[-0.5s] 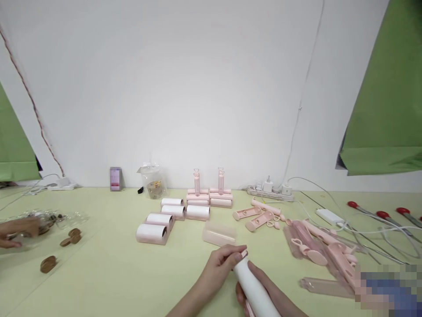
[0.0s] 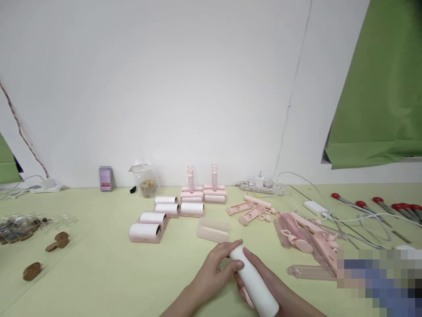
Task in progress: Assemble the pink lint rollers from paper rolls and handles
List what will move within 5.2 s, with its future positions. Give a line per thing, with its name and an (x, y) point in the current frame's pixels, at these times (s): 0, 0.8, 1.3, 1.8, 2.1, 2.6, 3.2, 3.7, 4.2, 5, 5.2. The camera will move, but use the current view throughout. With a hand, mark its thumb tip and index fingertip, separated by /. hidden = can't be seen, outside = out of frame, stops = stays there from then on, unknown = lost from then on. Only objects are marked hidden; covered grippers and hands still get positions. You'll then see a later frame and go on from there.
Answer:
white paper roll: (254, 281) (239, 257) (232, 261) (212, 256) (213, 258) (217, 262) (220, 263) (225, 275) (229, 278) (229, 244) (233, 235)
pink roller frame: (240, 208) (240, 208) (240, 208) (234, 209) (237, 191) (230, 265) (231, 266) (233, 288) (242, 281) (239, 243) (243, 230)
left hand: (239, 260)/(240, 241) (224, 244)/(235, 247) (220, 238)/(235, 244) (209, 229)/(221, 245) (210, 230)/(221, 247) (211, 237)/(214, 238) (233, 253)/(222, 233) (231, 298)/(230, 274) (236, 299)/(235, 278) (208, 230)/(202, 212) (211, 249)/(203, 220)
right hand: (240, 246)/(235, 271) (250, 248)/(243, 233) (238, 280)/(223, 262) (228, 199)/(227, 196) (236, 196)/(235, 194) (228, 257)/(221, 244) (239, 255)/(233, 254) (239, 286)/(238, 282) unknown

